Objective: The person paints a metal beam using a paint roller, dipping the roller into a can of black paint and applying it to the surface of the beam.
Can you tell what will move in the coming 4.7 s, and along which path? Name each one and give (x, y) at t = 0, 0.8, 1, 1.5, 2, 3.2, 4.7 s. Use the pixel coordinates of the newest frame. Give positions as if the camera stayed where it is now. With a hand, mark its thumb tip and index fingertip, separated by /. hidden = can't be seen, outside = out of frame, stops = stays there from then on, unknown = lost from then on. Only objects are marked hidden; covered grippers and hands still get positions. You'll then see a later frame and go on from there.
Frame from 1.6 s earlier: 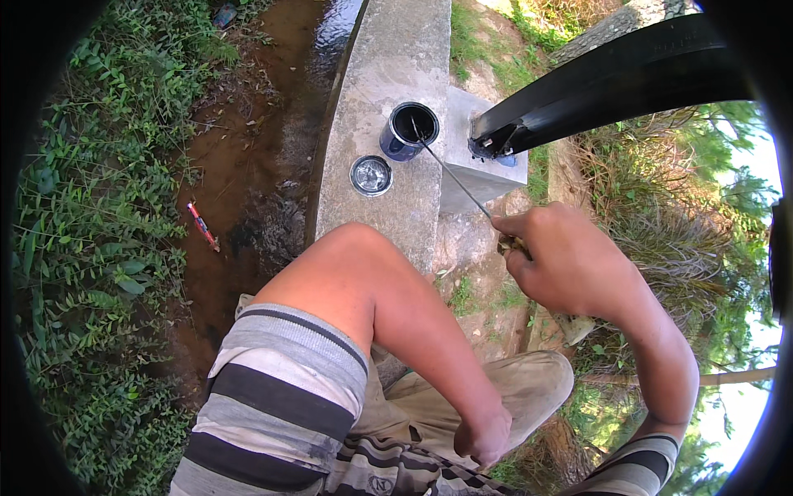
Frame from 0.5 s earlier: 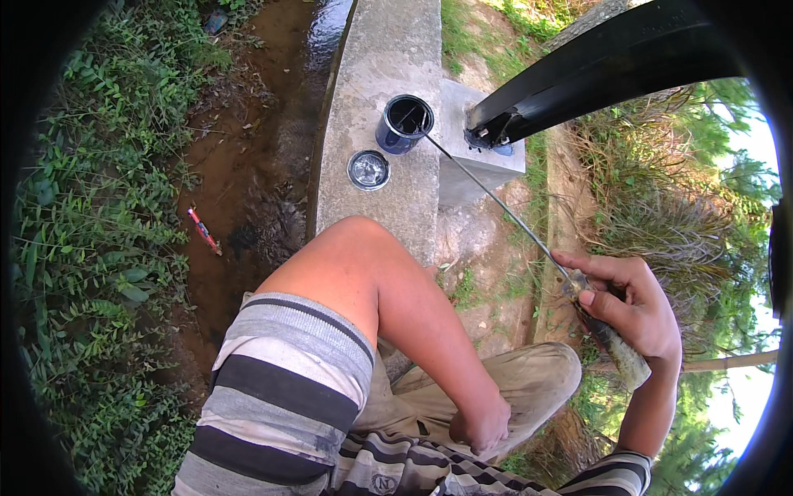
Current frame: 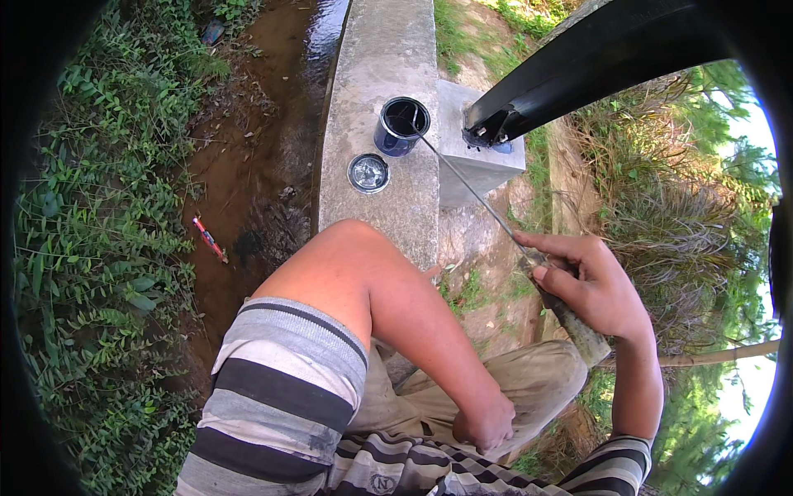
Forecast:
long-handled paint roller: (483, 202) (467, 189) (496, 185) (506, 186) (505, 181) (503, 169) (478, 212)
right hand: (539, 274)/(522, 240) (514, 238)/(500, 216) (566, 243)/(545, 218) (609, 282)/(578, 246) (608, 283)/(578, 245) (597, 261)/(571, 229) (534, 303)/(521, 267)

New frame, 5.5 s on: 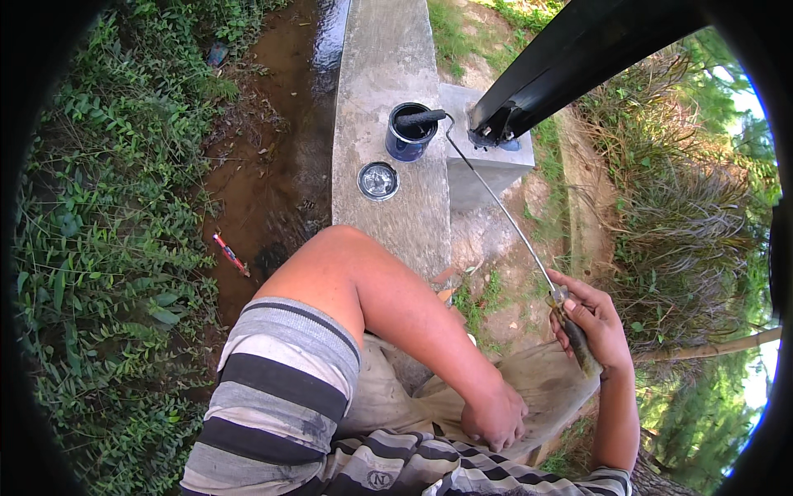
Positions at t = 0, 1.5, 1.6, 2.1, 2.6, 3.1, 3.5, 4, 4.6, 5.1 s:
long-handled paint roller: (503, 208) (536, 211) (534, 212) (515, 201) (541, 163) (589, 115) (655, 92) hidden hidden hidden
left hand: (474, 442)/(488, 446) (448, 441)/(452, 435) (449, 441)/(453, 434) (438, 439)/(444, 432) (442, 438)/(446, 432) (414, 431)/(431, 422) (447, 433)/(465, 438) (474, 400)/(489, 400) (510, 380)/(523, 378) (516, 381)/(529, 378)
right hand: (565, 302)/(550, 273) (531, 301)/(536, 279) (530, 293)/(536, 271) (512, 274)/(520, 254) (526, 258)/(536, 237) (558, 229)/(574, 205) (613, 202)/(631, 174) (710, 151)/(722, 124) unknown

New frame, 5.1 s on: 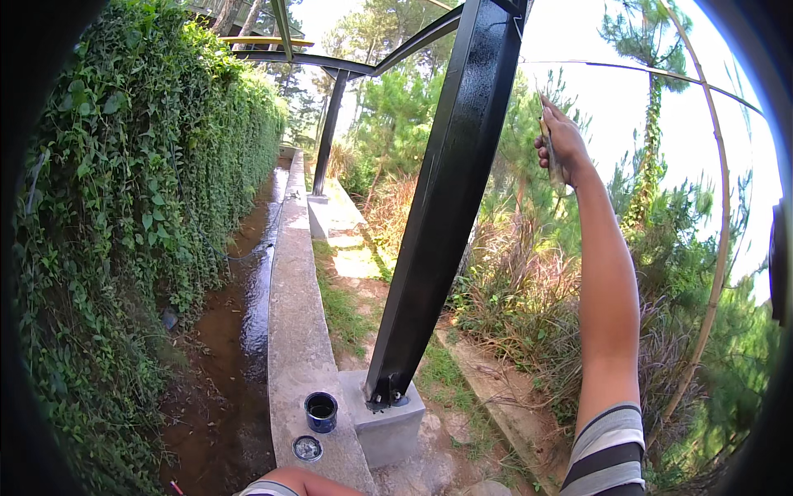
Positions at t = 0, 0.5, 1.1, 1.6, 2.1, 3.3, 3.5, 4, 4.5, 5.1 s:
long-handled paint roller: (532, 72) (505, 190) (463, 301) (467, 288) (455, 289) (477, 214) (497, 171) (523, 54) (512, 63) (462, 239)
right hand: (547, 112)/(542, 98) (506, 258)/(508, 235) (460, 379)/(464, 355) (460, 380)/(467, 354) (449, 383)/(458, 356) (468, 302)/(478, 267) (495, 241)/(501, 209) (534, 105)/(532, 78) (521, 118)/(521, 89) (458, 331)/(466, 295)

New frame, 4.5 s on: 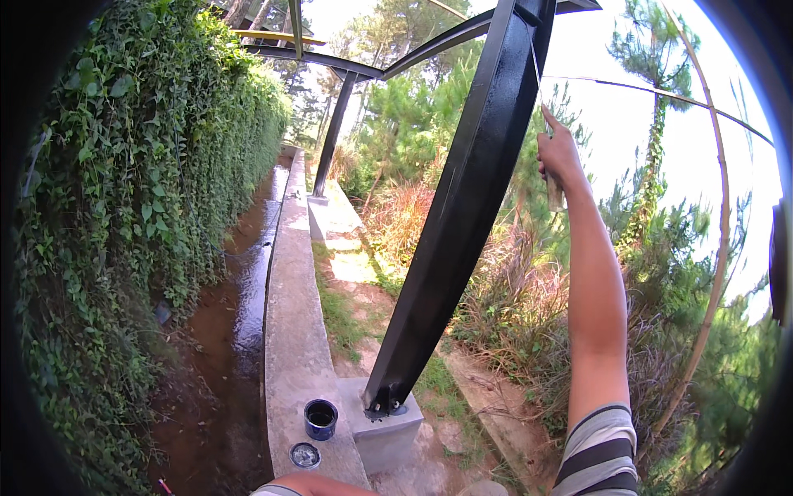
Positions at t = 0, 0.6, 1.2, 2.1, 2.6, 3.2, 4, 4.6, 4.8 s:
long-handled paint roller: (539, 81) (477, 253) (469, 299) (405, 419) (397, 441) (399, 441) (404, 452) stops
right hand: (544, 136)/(544, 107) (469, 344)/(479, 309) (467, 384)/(474, 354) (413, 478)/(416, 458) outside/(411, 477) outside/(413, 476) (408, 495)/(405, 479) stops

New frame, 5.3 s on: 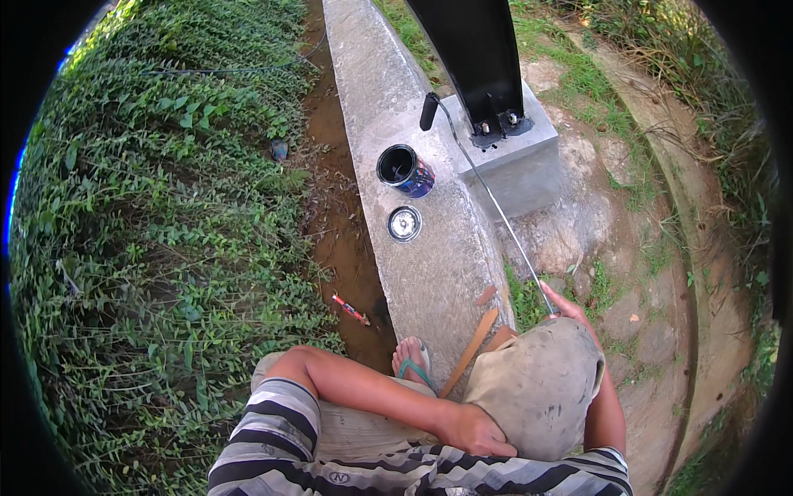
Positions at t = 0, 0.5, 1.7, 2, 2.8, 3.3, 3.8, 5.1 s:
long-handled paint roller: (498, 208) (481, 222) (494, 235) (507, 226) (566, 195) (526, 183) (529, 194) (536, 191)
blue can of black paint: (405, 171) (405, 171) (413, 168) (422, 167) (443, 164) (397, 170) (400, 174) (405, 174)
left hand: (479, 458)/(509, 455) (478, 408)/(503, 407) (436, 185)/(393, 164) (446, 186)/(401, 163) (466, 185)/(423, 160) (411, 177)/(365, 171) (413, 187)/(371, 176) (340, 311)/(338, 288)
right hand: (544, 319)/(540, 287) (541, 299)/(531, 268) (562, 319)/(547, 285) (574, 334)/(564, 296) (576, 290)/(584, 251) (541, 283)/(545, 245) (535, 285)/(544, 248) (548, 278)/(554, 242)

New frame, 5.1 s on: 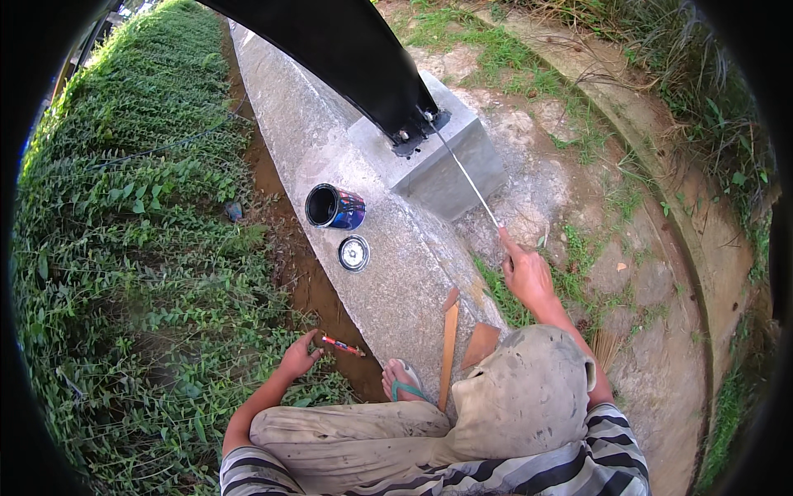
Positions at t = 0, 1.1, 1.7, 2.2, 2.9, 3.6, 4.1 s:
long-handled paint roller: (470, 180) (480, 195) (477, 188) (471, 198) (447, 188) stops
right hand: (509, 262)/(503, 225) (522, 286)/(518, 251) (524, 280)/(517, 241) (517, 298)/(511, 262) (501, 269)/(490, 235) stops

